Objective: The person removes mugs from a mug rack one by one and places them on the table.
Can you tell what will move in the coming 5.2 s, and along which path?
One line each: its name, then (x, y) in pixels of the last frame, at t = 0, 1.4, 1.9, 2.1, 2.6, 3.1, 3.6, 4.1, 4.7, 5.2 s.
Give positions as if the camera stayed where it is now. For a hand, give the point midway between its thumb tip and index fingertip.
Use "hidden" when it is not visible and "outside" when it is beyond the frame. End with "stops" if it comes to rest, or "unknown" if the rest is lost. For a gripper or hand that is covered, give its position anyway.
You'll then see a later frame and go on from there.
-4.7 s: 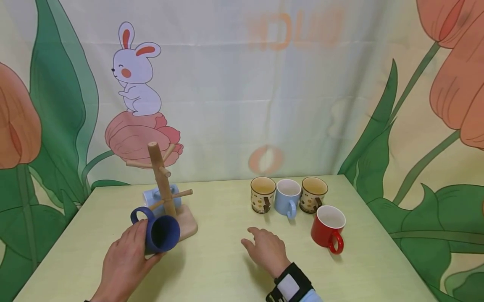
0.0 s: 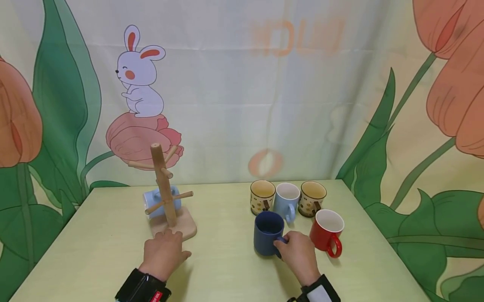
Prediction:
dark blue mug: (268, 233) (297, 229) stops
left hand: (187, 239) (187, 242) (187, 240) (186, 240) (180, 237) (171, 233) (153, 229) (153, 214) (159, 210) (157, 209)
right hand: (269, 233) (290, 232) (290, 231) (292, 230) (292, 219) (276, 212) (251, 209) (225, 202) (195, 192) (189, 191)

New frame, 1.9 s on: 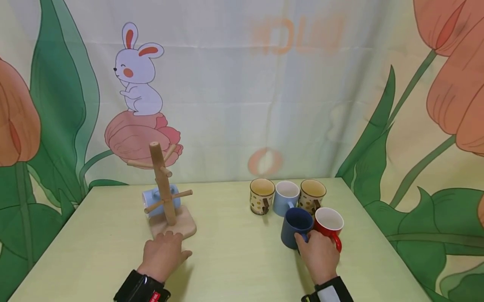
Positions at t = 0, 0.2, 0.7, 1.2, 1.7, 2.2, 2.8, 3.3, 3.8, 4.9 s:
left hand: (186, 239) (185, 239) (179, 236) (170, 232) (153, 228) (152, 213) (158, 209) (157, 208) (171, 210) (154, 187)
right hand: (290, 229) (291, 229) (292, 217) (276, 211) (251, 208) (225, 201) (195, 191) (189, 189) (193, 185) (187, 199)

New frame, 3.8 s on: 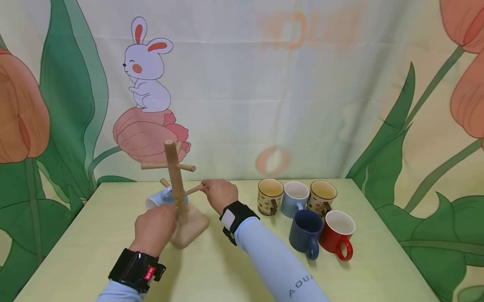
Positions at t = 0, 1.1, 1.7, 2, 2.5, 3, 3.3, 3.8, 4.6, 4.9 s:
left hand: (178, 209) (162, 185) (169, 177) (172, 178) (172, 179) (166, 180) (165, 182) (164, 186) (163, 193) (163, 195)
right hand: (200, 183) (194, 197) (177, 205) (177, 209) (178, 209) (187, 203) (189, 204) (193, 203) (197, 194) (198, 192)

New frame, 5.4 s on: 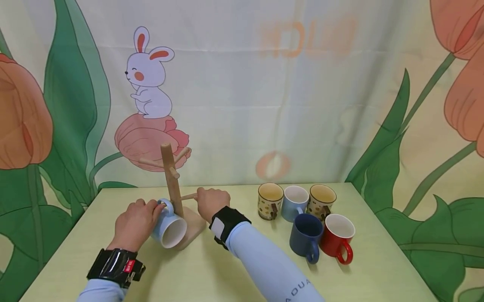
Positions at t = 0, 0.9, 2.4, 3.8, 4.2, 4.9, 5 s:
light blue mug: (169, 227) (169, 227) (174, 229) (181, 228) (185, 227) (181, 232) (181, 234)
left hand: (164, 201) (163, 204) (170, 226) (172, 222) (173, 222) (166, 227) (166, 229)
right hand: (199, 194) (209, 195) (246, 247) (251, 249) stops

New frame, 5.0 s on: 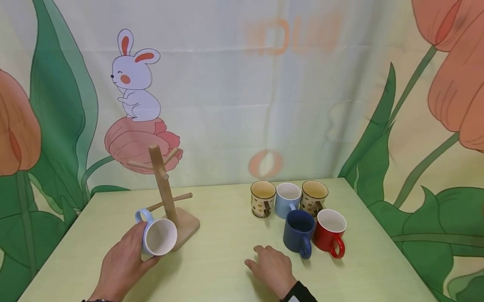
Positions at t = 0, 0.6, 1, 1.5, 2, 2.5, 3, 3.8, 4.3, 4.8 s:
light blue mug: (157, 236) (166, 244) (184, 248) (215, 255) (227, 270) (227, 277) (219, 260) (244, 231) (261, 229) (266, 229)
left hand: (159, 231) (170, 237) (187, 235) (212, 240) (223, 253) (222, 258) (209, 231) (199, 227) (192, 234) (193, 235)
right hand: (245, 246) (245, 243) (245, 239) (242, 232) (232, 239) (230, 248) (234, 252) (245, 236) (258, 234) (259, 233)

